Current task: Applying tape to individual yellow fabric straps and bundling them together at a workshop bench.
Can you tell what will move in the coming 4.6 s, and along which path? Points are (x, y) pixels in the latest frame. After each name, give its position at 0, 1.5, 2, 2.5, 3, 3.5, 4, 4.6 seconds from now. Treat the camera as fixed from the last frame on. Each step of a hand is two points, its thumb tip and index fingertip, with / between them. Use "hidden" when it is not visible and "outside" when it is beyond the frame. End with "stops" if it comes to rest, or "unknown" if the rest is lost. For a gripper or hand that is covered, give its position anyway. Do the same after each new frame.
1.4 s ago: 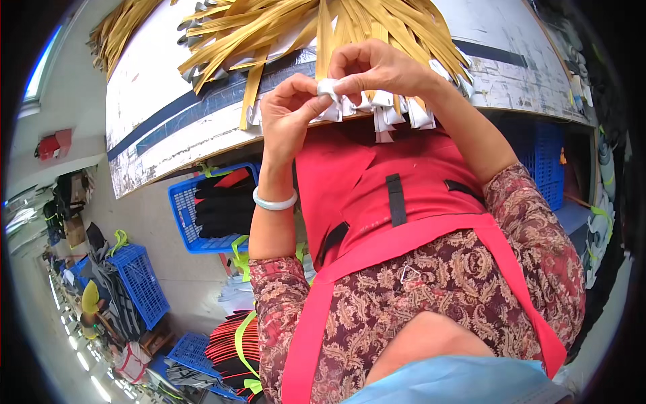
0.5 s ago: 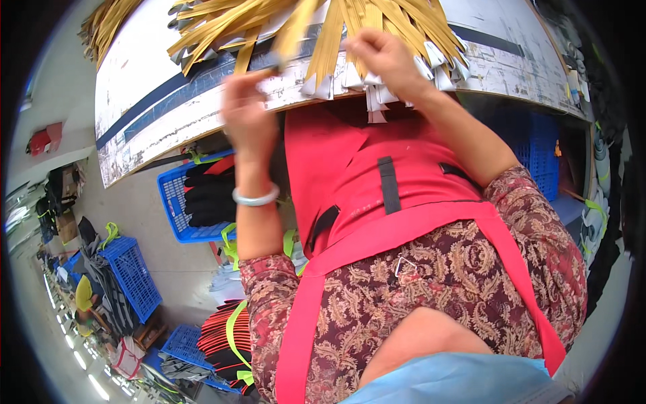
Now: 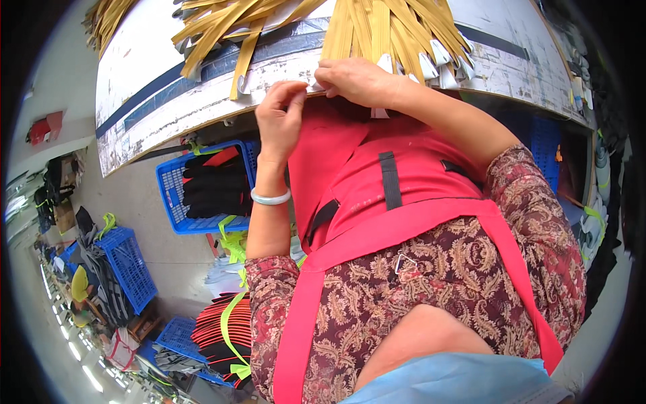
yellow fabric strap with grey tip: (332, 38) (344, 5) (324, 24) hidden hidden hidden hidden hidden
yellow fabric strap with grey tip: hidden hidden hidden (345, 35) (341, 14) (346, 11) (342, 17) hidden
left hand: (302, 91)/(304, 87) (321, 55)/(314, 46) (309, 57)/(309, 60) (312, 88)/(313, 80) (323, 70)/(322, 61) (318, 69)/(323, 60) (323, 67)/(319, 70) (226, 84)/(225, 80)
right hand: (328, 91)/(327, 82) (332, 37)/(329, 34) (335, 40)/(341, 47) (334, 93)/(332, 83) (337, 80)/(337, 74) (324, 59)/(333, 51) (333, 46)/(336, 66) (386, 55)/(393, 59)

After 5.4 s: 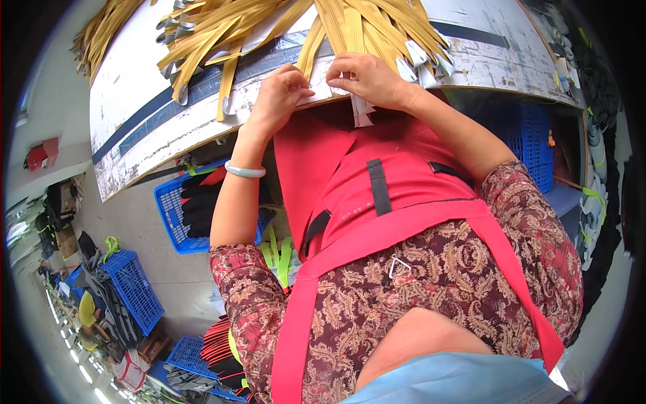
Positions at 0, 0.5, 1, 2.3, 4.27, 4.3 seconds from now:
yellow fabric strap with grey tip: (312, 44) (318, 13) (320, 9) (318, 23) hidden hidden
left hand: (310, 94)/(304, 88) (296, 54)/(299, 58) (309, 69)/(303, 58) (317, 69)/(315, 68) (303, 123)/(300, 116) (303, 123)/(301, 116)
right hand: (332, 84)/(332, 78) (311, 68)/(311, 62) (315, 55)/(316, 58) (316, 56)/(318, 61) (324, 139)/(322, 130) (324, 141)/(321, 132)

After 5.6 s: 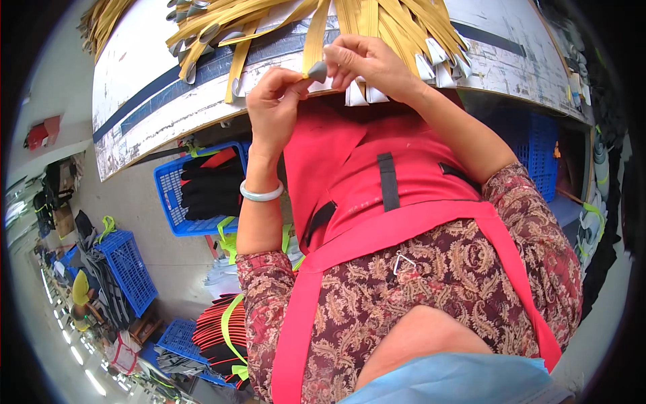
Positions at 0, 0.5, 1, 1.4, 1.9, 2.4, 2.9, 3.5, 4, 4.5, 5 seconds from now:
yellow fabric strap with grey tip: hidden (350, 50) (338, 41) (338, 18) (335, 17) (321, 33) hidden hidden hidden hidden hidden
yellow fabric strap with grey tip: hidden hidden hidden hidden hidden hidden (367, 33) (358, 15) (365, 32) (363, 22) (352, 13)
left hand: (303, 81)/(304, 79) (287, 98)/(291, 85) (340, 99)/(340, 93) (320, 72)/(318, 63) (322, 67)/(312, 50) (310, 75)/(312, 75) (354, 91)/(346, 80) (349, 72)/(345, 68) (333, 81)/(332, 78) (362, 83)/(362, 74) (353, 67)/(349, 57)
right hand: (326, 55)/(328, 65) (370, 90)/(376, 97) (349, 81)/(347, 79) (332, 76)/(328, 73) (329, 58)/(330, 53) (339, 60)/(342, 69) (374, 59)/(381, 56) (359, 72)/(360, 65) (371, 91)/(370, 83) (370, 81)/(374, 74) (362, 60)/(361, 58)

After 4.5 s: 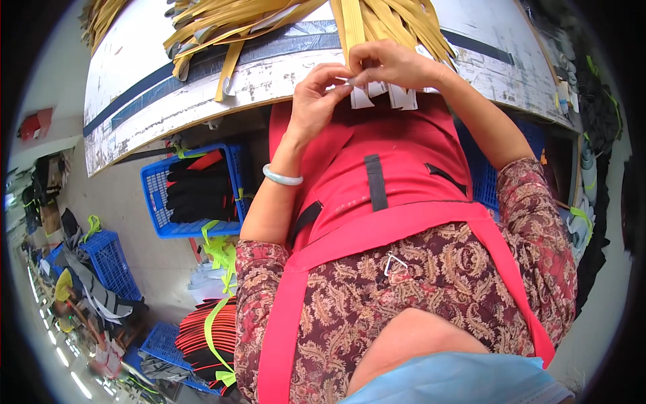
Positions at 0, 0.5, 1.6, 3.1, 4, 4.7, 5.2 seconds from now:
yellow fabric strap with grey tip: (353, 25) (344, 16) (347, 25) hidden hidden hidden hidden
yellow fabric strap with grey tip: hidden hidden hidden hidden hidden (363, 37) (344, 22)
left hand: (350, 85)/(350, 76) (341, 69)/(339, 58) (335, 77)/(334, 70) (323, 72)/(323, 66) (317, 71)/(318, 61) (287, 92)/(291, 88) (343, 83)/(342, 65)
right hand: (358, 83)/(362, 76) (350, 61)/(349, 60) (338, 59)/(345, 67) (336, 77)/(335, 75) (343, 50)/(337, 53) (373, 92)/(364, 84) (349, 77)/(356, 73)

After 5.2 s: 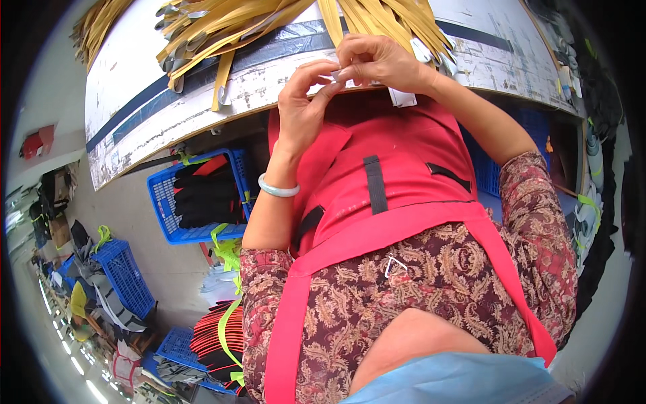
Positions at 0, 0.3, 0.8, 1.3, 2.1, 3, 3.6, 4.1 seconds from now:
yellow fabric strap with grey tip: (331, 22) (320, 11) (323, 2) (323, 7) (234, 40) hidden hidden hidden
yellow fabric strap with grey tip: hidden hidden hidden hidden hidden (360, 36) (337, 29) (342, 13)
left hand: (336, 85)/(333, 67) (325, 66)/(320, 50) (322, 64)/(315, 54) (311, 62)/(308, 63) (199, 66)/(197, 61) (382, 93)/(385, 84) (348, 84)/(347, 74) (326, 69)/(321, 70)
right hand: (341, 78)/(348, 74) (328, 54)/(329, 58) (322, 41)/(324, 47) (314, 62)/(321, 56) (372, 2)/(368, 11) (391, 89)/(394, 83) (363, 90)/(363, 78) (338, 50)/(339, 46)

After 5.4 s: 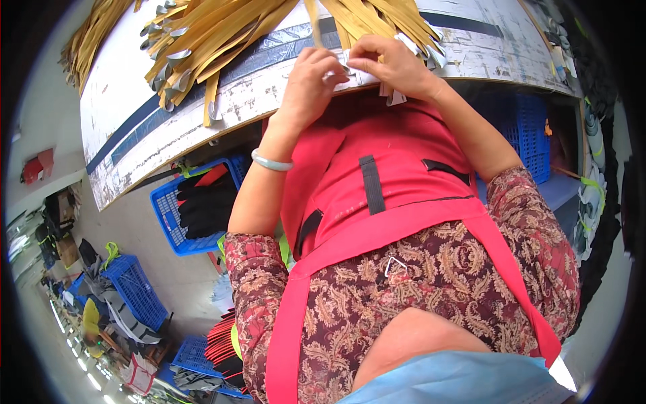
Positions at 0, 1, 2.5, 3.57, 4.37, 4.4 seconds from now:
yellow fabric strap with grey tip: (314, 24) outside hidden hidden hidden hidden
yellow fabric strap with grey tip: hidden hidden (378, 36) (312, 26) (325, 15) (321, 16)
left hand: (343, 79)/(341, 74) (299, 50)/(297, 51) (318, 99)/(321, 95) (323, 85)/(319, 74) (302, 73)/(306, 62) (302, 73)/(304, 62)
right hand: (355, 66)/(356, 63) (304, 45)/(315, 41) (403, 68)/(412, 64) (329, 75)/(325, 63) (312, 62)/(319, 57) (313, 60)/(319, 55)

